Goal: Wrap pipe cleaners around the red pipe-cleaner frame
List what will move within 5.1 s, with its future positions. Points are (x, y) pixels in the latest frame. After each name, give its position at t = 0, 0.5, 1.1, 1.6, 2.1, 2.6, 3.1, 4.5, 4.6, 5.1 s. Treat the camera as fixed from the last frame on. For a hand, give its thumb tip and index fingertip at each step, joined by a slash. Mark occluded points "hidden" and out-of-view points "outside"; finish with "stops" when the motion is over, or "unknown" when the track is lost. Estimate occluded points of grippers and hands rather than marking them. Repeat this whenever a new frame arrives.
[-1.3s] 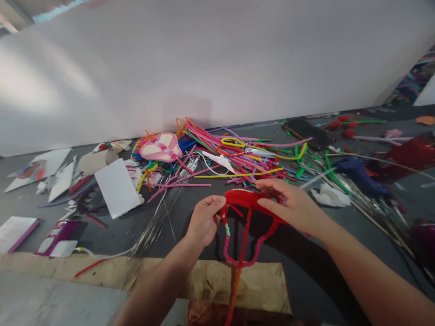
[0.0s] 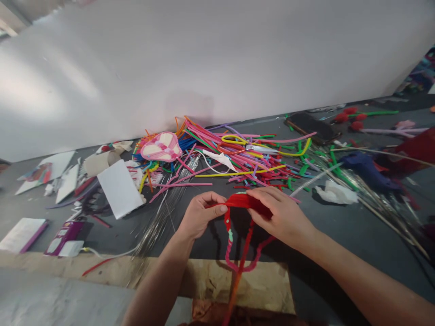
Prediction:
red pipe-cleaner frame: (249, 228) (248, 229) (244, 223) (231, 209) (226, 217) (218, 235) (224, 239) (231, 225) (233, 227) (237, 223)
left hand: (227, 209)/(223, 205) (225, 208)/(219, 207) (219, 202)/(214, 204) (202, 192)/(198, 195) (205, 198)/(199, 201) (207, 221)/(202, 223) (215, 232)/(209, 223) (208, 204)/(207, 206) (206, 198)/(205, 199) (214, 193)/(214, 197)
right hand: (252, 207)/(244, 195) (251, 209)/(243, 197) (252, 207)/(247, 188) (287, 182)/(280, 177) (221, 220)/(215, 206) (216, 235)/(211, 214) (227, 242)/(216, 225) (228, 240)/(218, 214) (244, 227)/(232, 209) (227, 196)/(231, 194)

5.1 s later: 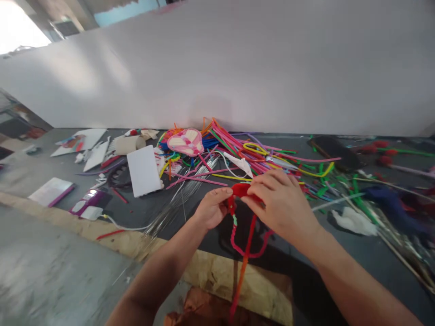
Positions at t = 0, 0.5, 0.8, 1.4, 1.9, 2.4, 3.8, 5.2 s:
left hand: (233, 191)/(231, 195) (231, 189)/(231, 195) (234, 192)/(232, 197) (236, 194)/(238, 199) (235, 193)/(234, 199) (241, 201)/(234, 188) (234, 195)/(228, 192) (233, 195)/(233, 199)
right hand: (247, 195)/(251, 194) (244, 199)/(242, 202) (244, 199)/(242, 202) (248, 194)/(245, 196) (247, 197)/(245, 201) (246, 195)/(245, 197) (272, 214)/(264, 207) (277, 211)/(272, 203)

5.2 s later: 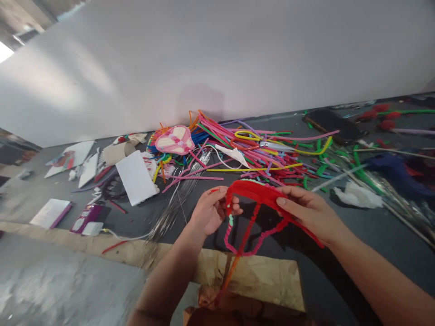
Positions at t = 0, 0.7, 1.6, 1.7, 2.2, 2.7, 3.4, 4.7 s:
red pipe-cleaner frame: (255, 216) (247, 203) (247, 199) (248, 199) (264, 201) (261, 219) (259, 220) (254, 223)
left hand: (227, 191)/(228, 194) (219, 184)/(220, 187) (216, 181)/(217, 185) (217, 181)/(218, 184) (227, 189)/(227, 189) (252, 201)/(252, 177) (277, 205)/(278, 205) (271, 207)/(268, 207)
right hand: (275, 201)/(270, 192) (300, 178)/(276, 186) (283, 188)/(281, 188) (285, 188)/(283, 188) (300, 180)/(297, 182) (285, 192)/(281, 196) (280, 194)/(280, 199) (279, 199)/(273, 202)

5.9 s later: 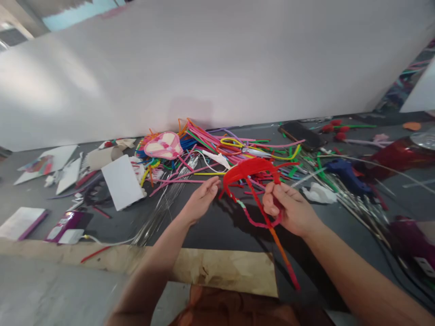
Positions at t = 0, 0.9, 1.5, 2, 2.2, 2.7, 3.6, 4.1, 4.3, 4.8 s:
red pipe-cleaner frame: (254, 190) (243, 214) (252, 214) (253, 215) (251, 216) (253, 212) (248, 218) stops
left hand: (219, 185)/(222, 177) (221, 199)/(228, 192) (223, 202)/(226, 198) (224, 199)/(223, 202) (223, 199)/(222, 204) (226, 221)/(238, 203) (232, 206)/(242, 199) (233, 206)/(243, 200) (232, 206)/(243, 199) (230, 210)/(239, 204)
right hand: (273, 186)/(267, 191) (271, 184)/(265, 180) (266, 191)/(262, 185) (266, 191)/(261, 186) (266, 192)/(260, 186) (267, 190)/(262, 184) (249, 199)/(246, 190) (250, 204)/(247, 191) (251, 203)/(246, 192) (263, 194)/(254, 189)

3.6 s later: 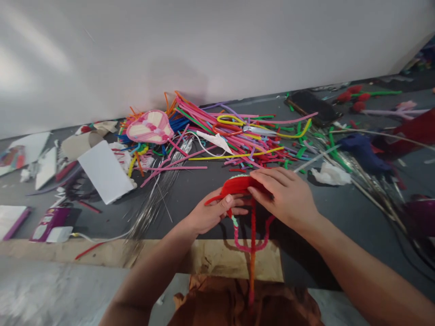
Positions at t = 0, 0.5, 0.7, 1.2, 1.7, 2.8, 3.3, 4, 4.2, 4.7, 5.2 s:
red pipe-cleaner frame: (253, 208) (254, 208) (255, 208) (255, 207) (257, 207) (240, 192) (237, 192) (242, 193) (242, 193) (245, 199) (241, 206)
left hand: (235, 198)/(245, 187) (235, 196)/(246, 188) (235, 197)/(246, 187) (232, 201)/(241, 192) (228, 195)/(224, 192) (209, 176)/(202, 178) (207, 175)/(200, 177) (209, 179)/(209, 180) (209, 178)/(209, 181) (214, 182)/(213, 184) (220, 190)/(219, 179)
right hand: (254, 187)/(249, 176) (254, 192)/(251, 177) (255, 191)/(250, 178) (270, 180)/(258, 174) (271, 181)/(261, 173) (279, 171)/(265, 169) (268, 183)/(263, 180) (270, 181)/(265, 175) (269, 182)/(265, 176) (269, 184)/(263, 181) (265, 192)/(255, 181)

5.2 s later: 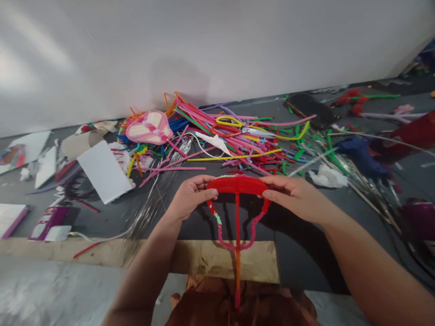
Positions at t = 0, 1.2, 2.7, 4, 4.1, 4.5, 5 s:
red pipe-cleaner frame: (238, 207) (235, 209) (238, 218) (241, 209) (244, 203) (244, 197) (236, 204)
left hand: (218, 192)/(217, 181) (219, 191)/(222, 182) (233, 197)/(238, 174) (207, 181)/(211, 171) (200, 188)/(210, 180) (231, 199)/(231, 200) (227, 203)/(229, 208)
right hand: (262, 194)/(252, 183) (252, 195)/(248, 181) (255, 199)/(249, 184) (260, 192)/(256, 175) (263, 188)/(260, 170) (252, 187)/(254, 158) (227, 182)/(219, 171)

